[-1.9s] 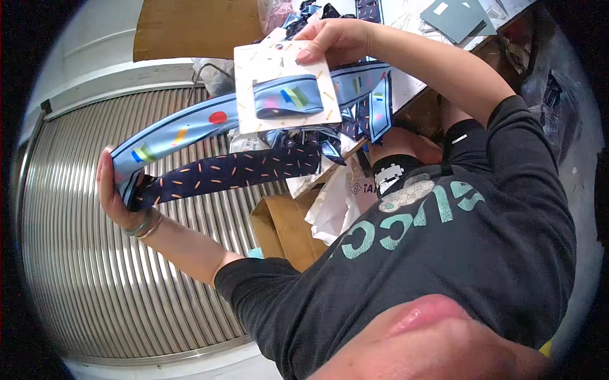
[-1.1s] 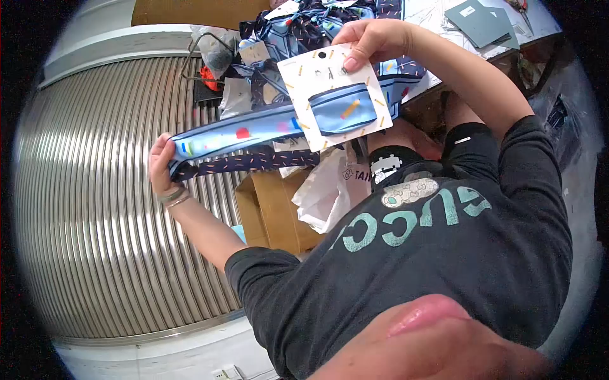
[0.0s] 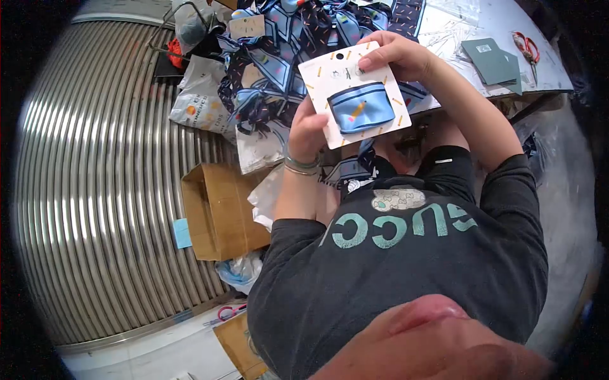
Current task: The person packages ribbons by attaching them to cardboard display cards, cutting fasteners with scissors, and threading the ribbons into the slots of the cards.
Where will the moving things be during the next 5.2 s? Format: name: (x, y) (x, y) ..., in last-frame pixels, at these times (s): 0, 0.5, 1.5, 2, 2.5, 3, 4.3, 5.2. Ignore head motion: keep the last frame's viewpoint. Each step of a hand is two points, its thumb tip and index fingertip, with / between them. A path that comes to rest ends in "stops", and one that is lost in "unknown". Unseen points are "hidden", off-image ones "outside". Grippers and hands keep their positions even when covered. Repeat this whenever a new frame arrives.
printed display card with green back: (354, 94) (355, 74) (380, 83) (406, 82) (403, 88) (403, 91) (403, 86) (399, 87)
blue and navy patterned ribbon: (361, 108) (363, 92) (383, 107) (404, 112) (405, 113) (411, 117) (410, 111) (402, 121)
left hand: (323, 116)/(335, 78) (328, 75)/(347, 67) (355, 76)/(377, 74) (387, 71)/(390, 60) (393, 87)/(392, 78) (387, 93)/(389, 85) (387, 86)/(388, 76) (386, 81)/(390, 72)
right hand: (363, 67)/(347, 65) (395, 79)/(380, 61) (402, 109)/(408, 69) (417, 78)/(411, 69) (417, 87)/(411, 76) (455, 43)/(449, 34) (443, 19)/(440, 17) (407, 73)/(403, 66)

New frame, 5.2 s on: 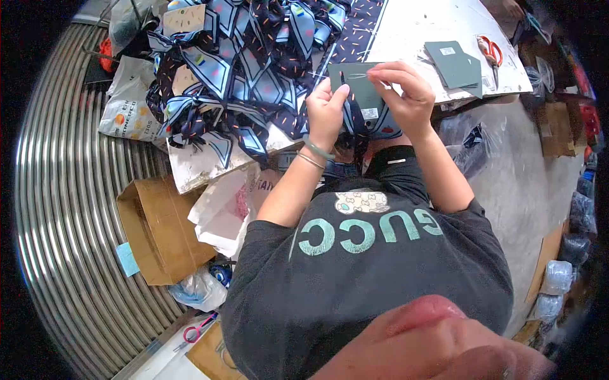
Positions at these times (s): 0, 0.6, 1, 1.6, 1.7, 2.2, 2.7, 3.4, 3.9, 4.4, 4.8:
white twist tie: (356, 76) (358, 83) (360, 84) (362, 78) (362, 78) (357, 80) (357, 84) (348, 63) (352, 67) (351, 65) (353, 70)
white twist tie: (362, 74) (361, 77) (361, 76) (363, 72) (363, 72) (367, 80) (367, 83) (393, 76) (398, 83) (404, 89) (390, 82)
right hand: (378, 82)/(375, 74) (380, 84)/(377, 77) (382, 78)/(380, 72) (384, 78)/(383, 72) (385, 78)/(383, 71) (371, 88)/(374, 83) (372, 90)/(374, 85) (407, 79)/(409, 75) (405, 92)/(411, 85) (410, 95)/(416, 90) (394, 83)/(397, 76)

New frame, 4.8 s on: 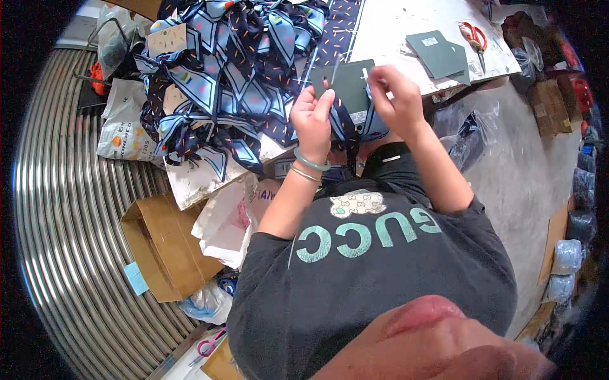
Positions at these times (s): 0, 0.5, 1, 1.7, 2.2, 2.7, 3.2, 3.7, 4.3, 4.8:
printed display card with green back: (348, 93) (345, 86) (340, 84) (344, 95) (341, 92) (339, 96) (337, 96) (334, 98) (330, 109) (329, 104)
blue and navy patterned ribbon: (352, 129) (352, 123) (346, 125) (347, 134) (345, 133) (341, 132) (339, 134) (340, 129) stops
white twist tie: (334, 72) (325, 77) (320, 78) (324, 85) (324, 85) (321, 92) (320, 92) (294, 80) (286, 86) (278, 75)
white twist tie: (371, 80) (365, 61) (360, 71) (361, 83) (360, 80) (356, 86) (355, 86) (355, 70) stops
left hand: (330, 91)/(330, 82) (324, 83)/(325, 72) (319, 86)/(314, 71) (319, 93)/(317, 76) (316, 93)/(315, 77) (306, 86)/(316, 81) (307, 87)/(312, 71) (304, 99)/(312, 71) (299, 106)/(306, 82) (298, 99)/(301, 105)
right hand: (376, 80)/(377, 73) (373, 49)/(372, 42) (380, 56)/(364, 58) (366, 66)/(363, 70) (365, 65)/(358, 67) (362, 71)/(355, 71) (361, 71)/(357, 71) (362, 74)/(357, 76) (358, 88)/(356, 92) (357, 86)/(352, 86)

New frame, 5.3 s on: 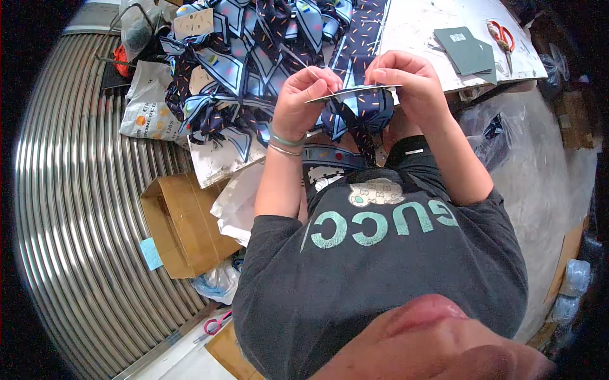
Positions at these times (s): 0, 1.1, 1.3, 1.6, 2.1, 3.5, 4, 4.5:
printed display card with green back: (353, 90) (355, 89) (355, 88) (355, 87) (360, 86) (339, 54) (348, 54) (354, 65)
blue and navy patterned ribbon: (359, 114) (360, 111) (360, 111) (360, 109) (359, 89) (356, 78) (362, 84) (367, 92)
white twist tie: (303, 63) (304, 58) (303, 61) (309, 56) (304, 64) (331, 85) (348, 102) (340, 87)
white twist tie: (379, 59) (380, 57) (380, 56) (380, 56) (392, 70) (377, 65) (377, 62) (392, 90)
left hand: (323, 84)/(329, 85) (324, 81)/(325, 80) (326, 82)/(325, 81) (329, 70)/(329, 77) (337, 76)/(336, 79) (333, 77)/(327, 77) (341, 85)/(343, 83) (341, 86)/(335, 88)
right hand: (381, 74)/(376, 75) (382, 73)/(377, 73) (381, 73)/(377, 74) (381, 73)/(378, 73) (386, 88)/(387, 91) (387, 71)/(390, 85) (380, 72)/(381, 79) (381, 69)/(369, 58)

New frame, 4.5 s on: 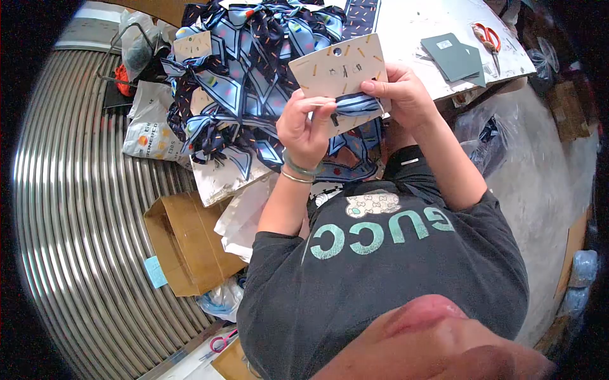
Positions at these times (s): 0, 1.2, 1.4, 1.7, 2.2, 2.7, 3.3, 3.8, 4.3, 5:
printed display card with green back: (343, 82) (351, 70) (353, 68) (352, 68) (346, 75) (345, 83) (339, 95) (370, 131) (381, 123) (380, 123)
blue and navy patterned ribbon: (357, 106) (357, 95) (358, 93) (358, 92) (356, 99) (352, 105) (353, 122) (358, 166) stops
white twist tie: (331, 104) (329, 88) (333, 88) (334, 89) (326, 88) (333, 105) (331, 79) (353, 114) (360, 110) (362, 103)
white twist tie: (380, 103) (378, 90) (378, 89) (375, 89) (371, 96) (376, 100) (364, 63) (384, 111) (390, 106) (390, 102)
left hand: (332, 102)/(326, 105) (327, 90)/(342, 103) (334, 98)/(347, 112) (331, 102)/(342, 118) (333, 90)/(333, 92) (302, 71)/(324, 65) (329, 73)/(334, 71) (353, 108)/(353, 107) (360, 105)/(359, 105) (361, 103)/(361, 105)
right hand: (368, 83)/(357, 74) (380, 66)/(368, 63) (381, 64)/(371, 63) (381, 66)/(371, 64) (375, 76)/(366, 73) (379, 80)/(367, 75) (371, 90)/(360, 82) (387, 125)/(379, 113) (392, 97)/(392, 94) (391, 106)/(394, 110)

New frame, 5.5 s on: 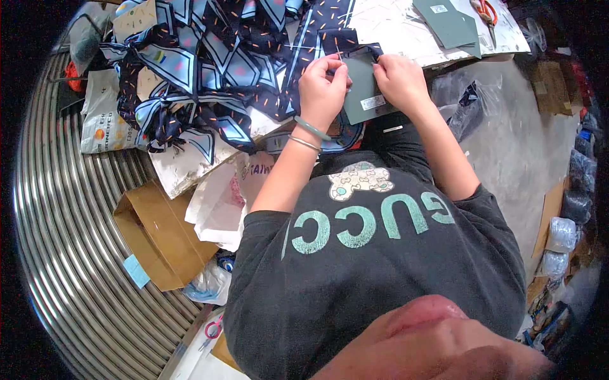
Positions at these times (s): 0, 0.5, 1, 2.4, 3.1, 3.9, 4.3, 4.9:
blue and navy patterned ribbon: (343, 139) (342, 137) (344, 137) (348, 137) (349, 139) (351, 139) (357, 137) (351, 134)
white twist tie: (341, 59) (337, 56) (339, 57) (342, 60) (354, 86) (345, 77) (352, 79) (355, 73)
left hand: (344, 68)/(342, 68) (343, 67)/(341, 66) (342, 66)/(341, 67) (343, 67)/(340, 64) (348, 87)/(348, 73) (353, 79)/(340, 72) (349, 70)/(335, 66) (346, 77)/(345, 68)
right hand: (375, 66)/(382, 68) (375, 67)/(382, 67) (365, 57)/(366, 47) (366, 40)/(363, 32) (352, 71)/(346, 63) (356, 68)/(348, 60) (363, 71)/(363, 64) (367, 81)/(368, 78)

